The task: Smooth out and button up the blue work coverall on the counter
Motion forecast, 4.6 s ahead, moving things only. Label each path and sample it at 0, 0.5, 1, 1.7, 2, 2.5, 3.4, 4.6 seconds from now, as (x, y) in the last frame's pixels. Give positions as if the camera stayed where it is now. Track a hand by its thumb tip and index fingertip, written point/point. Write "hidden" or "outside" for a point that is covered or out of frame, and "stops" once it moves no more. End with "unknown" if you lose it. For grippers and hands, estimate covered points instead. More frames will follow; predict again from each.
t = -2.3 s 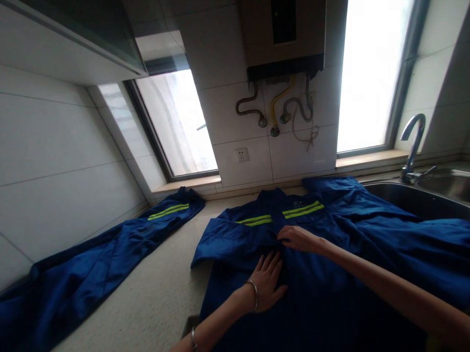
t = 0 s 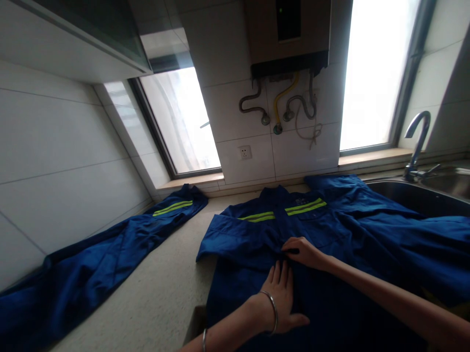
left hand: (313, 322)/(295, 270) (312, 324)/(295, 270) (291, 284)/(286, 269) (278, 257)/(282, 249) (273, 257)/(283, 254) (279, 257)/(284, 255) (276, 255)/(289, 242) (289, 287)/(290, 272)
right hand: (288, 254)/(279, 251) (289, 256)/(281, 258) (289, 252)/(282, 253) (290, 239)/(287, 236) (291, 242)/(288, 240) (296, 252)/(291, 248) (295, 266)/(290, 250) (301, 275)/(281, 259)

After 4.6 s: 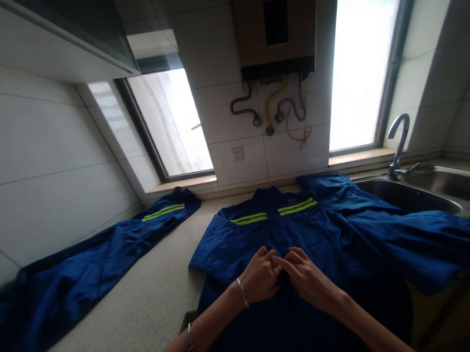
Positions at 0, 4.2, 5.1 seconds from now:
left hand: (280, 286)/(281, 272) (223, 245)/(225, 240) (221, 269)/(227, 265)
right hand: (291, 274)/(271, 259) (325, 238)/(309, 232) (335, 214)/(323, 206)

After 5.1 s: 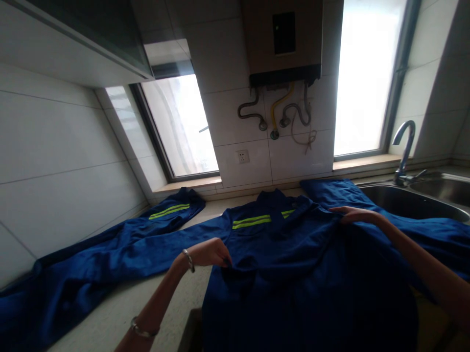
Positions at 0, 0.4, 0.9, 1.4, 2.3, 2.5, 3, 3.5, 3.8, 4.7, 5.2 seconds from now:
left hand: (228, 266)/(233, 263) (222, 274)/(230, 274) (216, 270)/(224, 270) (229, 241)/(229, 240) (235, 222)/(237, 225) (239, 224)/(240, 225) (272, 255)/(273, 253) (267, 244)/(266, 245) (258, 236)/(258, 236) (261, 240)/(259, 238) (274, 254)/(274, 255)
right hand: (340, 218)/(327, 210) (315, 204)/(305, 202) unknown

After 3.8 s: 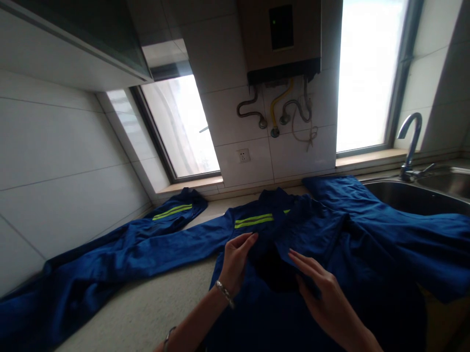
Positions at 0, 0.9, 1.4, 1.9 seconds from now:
left hand: (258, 236)/(258, 235) (262, 239)/(260, 237) (275, 254)/(275, 254) (285, 271)/(289, 271)
right hand: (299, 276)/(289, 255) (303, 284)/(312, 308) (306, 288)/(298, 287) (303, 288)/(292, 286)

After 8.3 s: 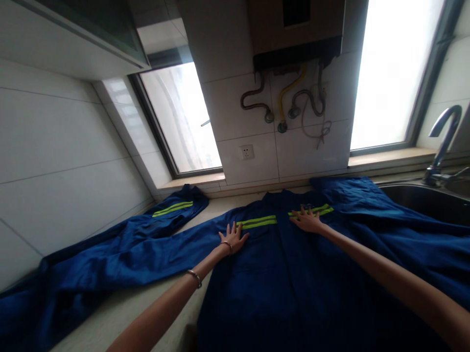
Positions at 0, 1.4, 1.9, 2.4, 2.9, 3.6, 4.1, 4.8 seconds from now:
blue work coverall jacket with reflective stripes: (292, 269) (285, 267) (284, 259) (282, 256) (285, 264) (285, 260) (285, 263) (286, 265)
right hand: (291, 219)/(292, 210) (293, 212)/(292, 209) (291, 196)/(292, 191) (283, 188)/(287, 192) (288, 209)/(290, 211) (289, 211)/(285, 208) (295, 204)/(292, 200) (301, 204)/(299, 204)

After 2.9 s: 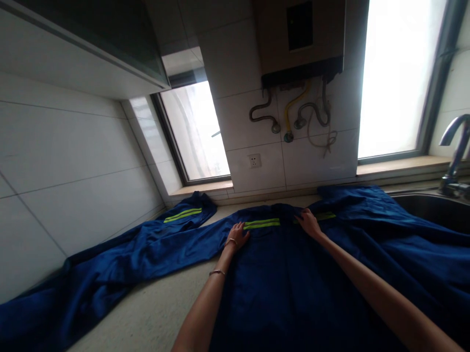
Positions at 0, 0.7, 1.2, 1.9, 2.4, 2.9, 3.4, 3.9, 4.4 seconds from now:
left hand: (249, 231)/(245, 222) (268, 221)/(270, 216) (271, 215)/(273, 216) (271, 213)/(273, 214) (268, 218)/(267, 219) (266, 218)/(265, 219) (293, 217)/(293, 223) (285, 223)/(282, 216) (279, 218)/(277, 212)
right hand: (296, 216)/(297, 218) (297, 218)/(293, 215) (303, 212)/(300, 207) (308, 212)/(307, 211) (308, 215)/(310, 216) (313, 211)/(311, 211) (306, 219)/(306, 217) (308, 213)/(306, 212) (293, 216)/(288, 215)

